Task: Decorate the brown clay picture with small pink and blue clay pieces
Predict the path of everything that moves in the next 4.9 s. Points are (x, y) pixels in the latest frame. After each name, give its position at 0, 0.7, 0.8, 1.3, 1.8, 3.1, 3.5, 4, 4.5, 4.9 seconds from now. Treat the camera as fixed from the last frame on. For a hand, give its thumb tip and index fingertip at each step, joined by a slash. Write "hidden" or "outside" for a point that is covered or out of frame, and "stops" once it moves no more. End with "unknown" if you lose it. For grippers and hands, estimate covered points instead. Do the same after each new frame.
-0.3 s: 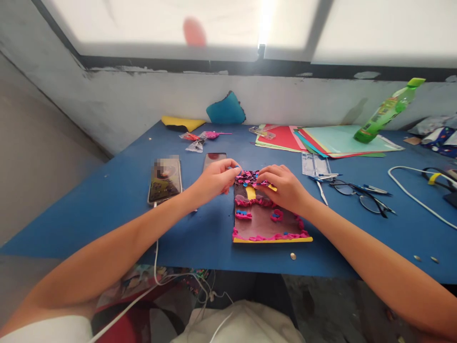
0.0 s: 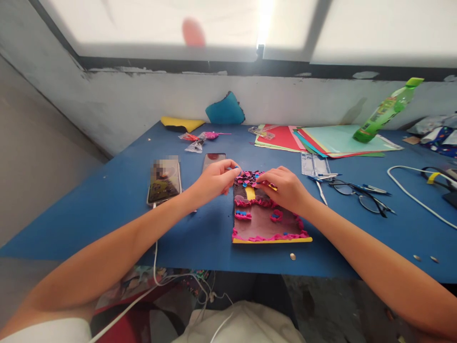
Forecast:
small blue clay lump: hidden hidden hidden (255, 190) (251, 188) (236, 166) (236, 167) (237, 166) (236, 166) hidden
left hand: (240, 170)/(239, 176) (256, 185)/(247, 196) (254, 185)/(244, 200) (260, 189)/(250, 201) (264, 191)/(256, 195) (239, 155)/(241, 176) (243, 156)/(244, 177) (241, 156)/(244, 177) (243, 155)/(242, 176) (251, 188)/(244, 201)
right hand: (256, 183)/(256, 185) (251, 194)/(255, 198) (249, 195)/(258, 199) (252, 190)/(260, 197) (255, 192)/(252, 196) (256, 180)/(261, 183) (253, 186)/(259, 186) (251, 190)/(258, 190) (261, 184)/(249, 182) (253, 191)/(247, 188)

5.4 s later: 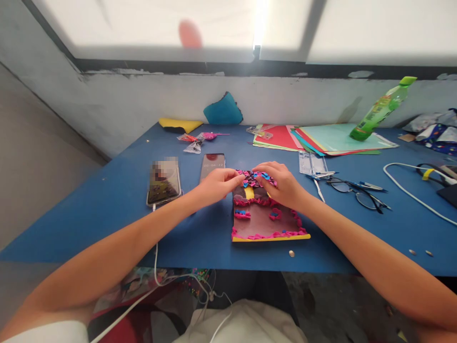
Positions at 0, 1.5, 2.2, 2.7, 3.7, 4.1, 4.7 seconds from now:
pink clay ball: hidden hidden hidden hidden (226, 202) (256, 229) (270, 227)
left hand: (247, 178)/(242, 189) (242, 168)/(237, 180) (237, 165)/(238, 176) (238, 163)/(237, 174) (257, 180)/(248, 188) (242, 173)/(238, 182) (261, 217)/(263, 220)
right hand: (256, 178)/(250, 175) (256, 180)/(275, 184) (249, 193)/(250, 180) (242, 196)/(240, 185) (250, 184)/(247, 183) (264, 174)/(262, 182) (256, 177)/(255, 178)

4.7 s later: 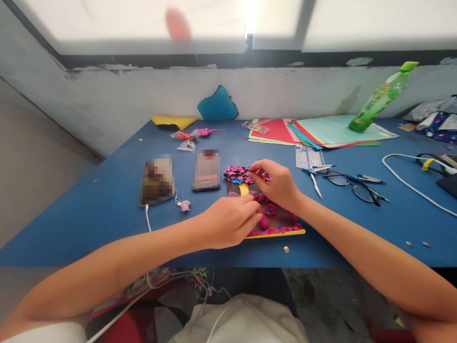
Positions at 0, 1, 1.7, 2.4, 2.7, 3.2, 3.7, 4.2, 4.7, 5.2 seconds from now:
pink clay ball: (264, 223) (217, 205) (210, 206) (210, 206) (210, 206) (210, 206) (210, 206) (210, 206) (210, 206) hidden
left hand: (255, 213)/(257, 217) (217, 205)/(220, 207) (225, 175)/(211, 185) (213, 171)/(222, 170) (227, 171)/(224, 173) (238, 172)/(232, 189) (247, 182)/(239, 201) (228, 158)/(233, 165) (232, 168)/(228, 179) (243, 186)/(241, 188)
right hand: (249, 172)/(248, 174) (251, 174)/(263, 177) (246, 177)/(260, 173) (254, 181)/(244, 180) (251, 180)/(243, 176) (245, 181)/(239, 176) (246, 180)/(243, 187) (264, 155)/(268, 168) (261, 156)/(269, 168) (256, 163)/(265, 171)

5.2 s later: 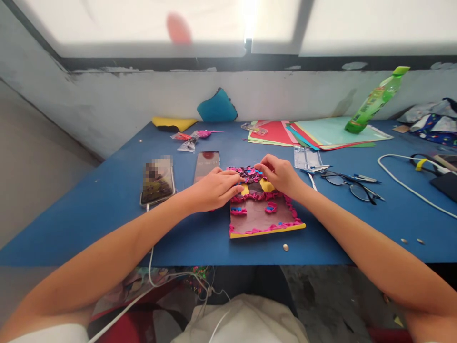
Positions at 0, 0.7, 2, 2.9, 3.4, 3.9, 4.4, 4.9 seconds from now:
left hand: (243, 186)/(241, 188) (241, 182)/(237, 182) (249, 195)/(237, 196) (249, 195)/(236, 196) (250, 195)/(237, 195) (245, 186)/(245, 199) (254, 195)/(250, 216) (244, 182)/(247, 185)
right hand: (256, 163)/(264, 171) (272, 166)/(285, 170) (264, 175)/(276, 182) (263, 183)/(263, 175) (260, 187)/(258, 179) (260, 183)/(259, 176) (258, 196)/(254, 199) (272, 172)/(269, 176)

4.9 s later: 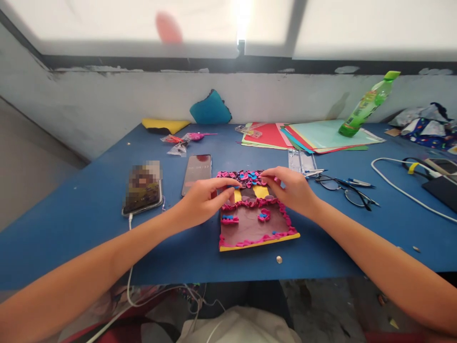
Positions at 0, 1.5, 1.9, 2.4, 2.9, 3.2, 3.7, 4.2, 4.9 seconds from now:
left hand: (235, 190)/(239, 192) (232, 179)/(219, 203) (230, 181)/(219, 203) (231, 184)/(219, 202) (232, 187)/(224, 199) (232, 194)/(230, 195) (230, 185)/(222, 207) (236, 186)/(225, 191) (229, 184)/(234, 184)
right hand: (265, 178)/(262, 182) (268, 168)/(285, 172) (267, 175)/(275, 174) (268, 189)/(266, 190) (268, 188)/(268, 191) (275, 173)/(285, 183) (266, 181)/(274, 184) (263, 181)/(271, 184) (268, 181)/(279, 184)

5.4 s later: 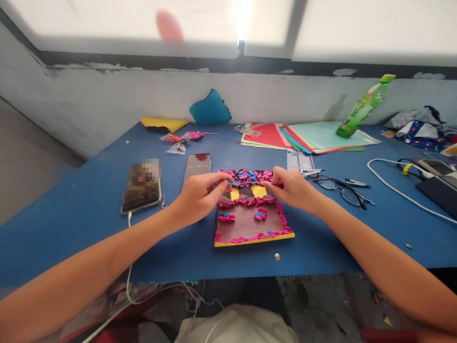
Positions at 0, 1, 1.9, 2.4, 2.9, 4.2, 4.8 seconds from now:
left hand: (228, 183)/(233, 184) (226, 182)/(232, 183) (233, 186)/(234, 185) (246, 202)/(247, 208) (234, 184)/(228, 201) (229, 198)/(240, 196) (235, 198)/(240, 197)
right hand: (265, 183)/(279, 185) (266, 190)/(267, 177) (273, 181)/(264, 180) (251, 203)/(239, 202) (263, 185)/(263, 195) (260, 180)/(269, 186) (258, 182)/(269, 187)

